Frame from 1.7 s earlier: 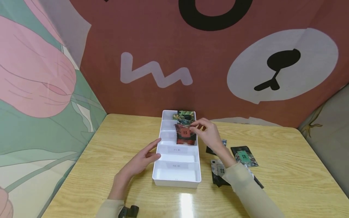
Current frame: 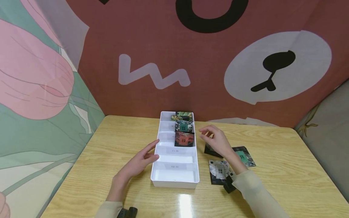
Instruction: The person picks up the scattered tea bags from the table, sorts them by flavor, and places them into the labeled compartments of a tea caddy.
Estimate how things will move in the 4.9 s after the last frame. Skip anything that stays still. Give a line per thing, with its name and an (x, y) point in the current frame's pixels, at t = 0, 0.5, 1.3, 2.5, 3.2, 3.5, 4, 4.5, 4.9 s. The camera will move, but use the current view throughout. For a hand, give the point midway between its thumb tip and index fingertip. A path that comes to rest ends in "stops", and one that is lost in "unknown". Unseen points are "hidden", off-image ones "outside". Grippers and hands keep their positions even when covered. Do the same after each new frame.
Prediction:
white and black tea bag: (220, 172) (220, 172) (220, 172) (220, 172) (219, 173) (218, 174) (219, 173) (217, 171) (216, 165)
right hand: (201, 134) (206, 142) (216, 154) (226, 163) (227, 166) (228, 166) (228, 165) (227, 161) (228, 158)

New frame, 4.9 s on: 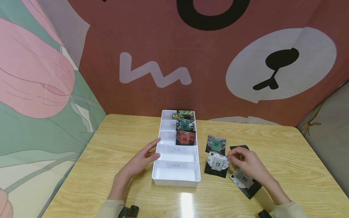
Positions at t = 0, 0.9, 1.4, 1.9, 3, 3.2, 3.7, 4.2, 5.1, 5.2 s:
white and black tea bag: (217, 165) (215, 156) (215, 151) (213, 147) (190, 143) (188, 142) (186, 147) (185, 153) stops
right hand: (230, 158) (230, 150) (230, 146) (226, 141) (204, 136) (202, 136) (199, 141) (198, 142) (209, 148) (211, 149)

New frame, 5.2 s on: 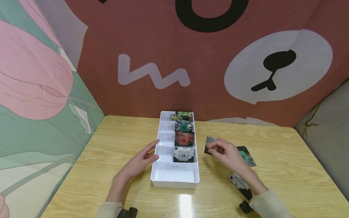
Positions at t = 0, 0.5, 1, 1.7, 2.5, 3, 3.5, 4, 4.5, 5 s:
right hand: (210, 150) (221, 157) (230, 160) (237, 164) (239, 168) (240, 170) (239, 172) (242, 174) (243, 175) (241, 170)

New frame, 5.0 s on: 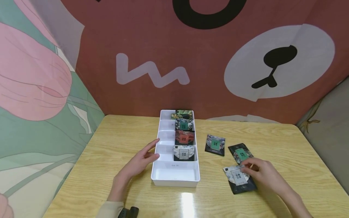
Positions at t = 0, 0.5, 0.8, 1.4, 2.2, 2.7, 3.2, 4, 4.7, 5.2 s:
white and black tea bag: (239, 179) (233, 174) (231, 171) (226, 166) (217, 155) (207, 149) (194, 144) (185, 148) (183, 154) (183, 154)
right hand: (242, 169) (237, 165) (236, 163) (231, 158) (223, 150) (213, 143) (201, 138) (190, 141) (191, 143) (194, 143)

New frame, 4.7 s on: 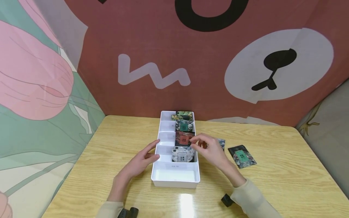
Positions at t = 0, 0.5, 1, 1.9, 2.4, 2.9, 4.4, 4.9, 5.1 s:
right hand: (191, 144) (194, 144) (197, 143) (206, 141) (215, 140) (218, 140) (219, 143) (219, 141) (220, 139)

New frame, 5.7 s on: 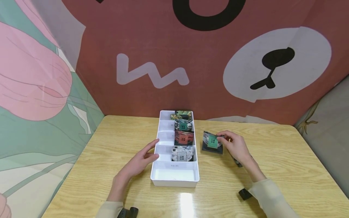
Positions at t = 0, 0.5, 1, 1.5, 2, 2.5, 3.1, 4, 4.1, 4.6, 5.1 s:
green and black tea bag: (213, 142) (212, 143) (209, 145) (208, 144) (203, 147) (194, 153) (186, 158) (184, 162) (183, 165) (184, 170) (184, 170)
right hand: (219, 137) (218, 137) (216, 139) (214, 138) (210, 141) (200, 147) (192, 153) (191, 158) (191, 158) (194, 157) (198, 154)

